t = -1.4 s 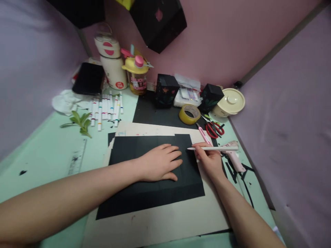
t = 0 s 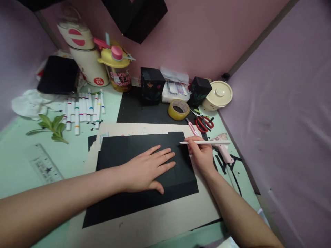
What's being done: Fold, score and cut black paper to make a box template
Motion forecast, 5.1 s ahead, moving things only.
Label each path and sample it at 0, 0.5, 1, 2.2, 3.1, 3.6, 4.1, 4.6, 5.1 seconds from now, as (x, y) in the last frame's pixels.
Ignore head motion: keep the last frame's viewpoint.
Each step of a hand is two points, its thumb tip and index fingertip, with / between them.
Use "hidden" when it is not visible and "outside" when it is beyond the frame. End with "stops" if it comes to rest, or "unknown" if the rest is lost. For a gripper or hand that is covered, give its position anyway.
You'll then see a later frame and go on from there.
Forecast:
white pen: (205, 143) (208, 145) (204, 146) (195, 148) stops
right hand: (189, 140)/(185, 142) (192, 140)/(193, 140) (188, 141)/(187, 140) (180, 146)/(181, 150) (179, 148)/(181, 152) (180, 146)/(184, 151) stops

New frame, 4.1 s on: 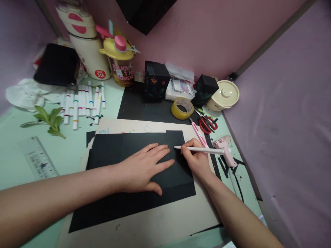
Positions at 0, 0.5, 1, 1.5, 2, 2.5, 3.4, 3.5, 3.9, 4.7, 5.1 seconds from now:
white pen: (199, 149) (198, 150) (199, 150) (214, 146) (216, 145) (202, 157) (200, 158) stops
right hand: (183, 146)/(184, 151) (182, 147)/(183, 152) (183, 147)/(186, 152) (198, 139)/(197, 140) (198, 141)/(199, 144) (184, 153)/(185, 156) (182, 153)/(183, 158) stops

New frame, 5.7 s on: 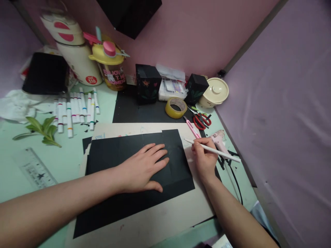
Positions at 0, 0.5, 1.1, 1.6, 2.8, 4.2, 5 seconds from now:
white pen: (212, 149) (206, 145) (198, 148) (197, 148) (198, 148) (205, 148) (203, 149)
right hand: (195, 142)/(195, 144) (189, 146)/(189, 149) (181, 149)/(183, 151) (182, 149)/(184, 153) (183, 149)/(185, 153) (190, 147)/(191, 151) (188, 150)/(187, 152)

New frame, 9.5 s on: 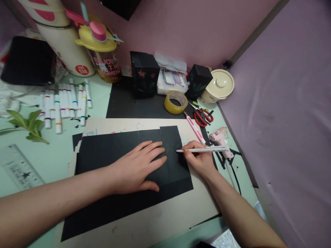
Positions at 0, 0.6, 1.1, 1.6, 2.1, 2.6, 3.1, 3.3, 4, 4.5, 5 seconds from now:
white pen: (202, 149) (204, 148) (217, 145) (210, 143) (207, 145) (200, 148) (192, 151) (192, 151) (191, 153) (196, 152) (192, 152)
black paper sheet with notched edge: (133, 175) (133, 175) (134, 174) (131, 168) stops
left hand: (160, 189)/(167, 160) (160, 189)/(167, 160) (160, 189)/(166, 160) (159, 179)/(163, 152) stops
right hand: (185, 150)/(184, 153) (187, 149)/(187, 154) (200, 141)/(198, 144) (190, 143)/(190, 146) (188, 142)/(188, 142) (181, 148)/(180, 148) (175, 149)/(174, 152) (175, 149)/(174, 152) (173, 151)/(173, 155) (177, 149)/(177, 154) (175, 149)/(174, 153)

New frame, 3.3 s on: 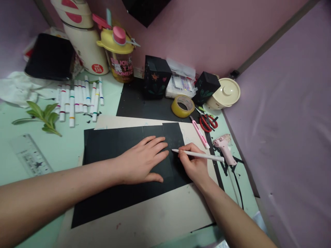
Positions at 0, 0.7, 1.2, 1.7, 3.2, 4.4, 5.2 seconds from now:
white pen: (198, 154) (197, 156) (202, 155) (198, 155) (207, 150) (201, 154) (203, 153)
right hand: (181, 151)/(180, 154) (179, 152)/(179, 156) (183, 151)/(183, 156) (181, 151)/(180, 155) (188, 148)/(189, 150) (183, 151)/(185, 156) (186, 150)/(188, 156)

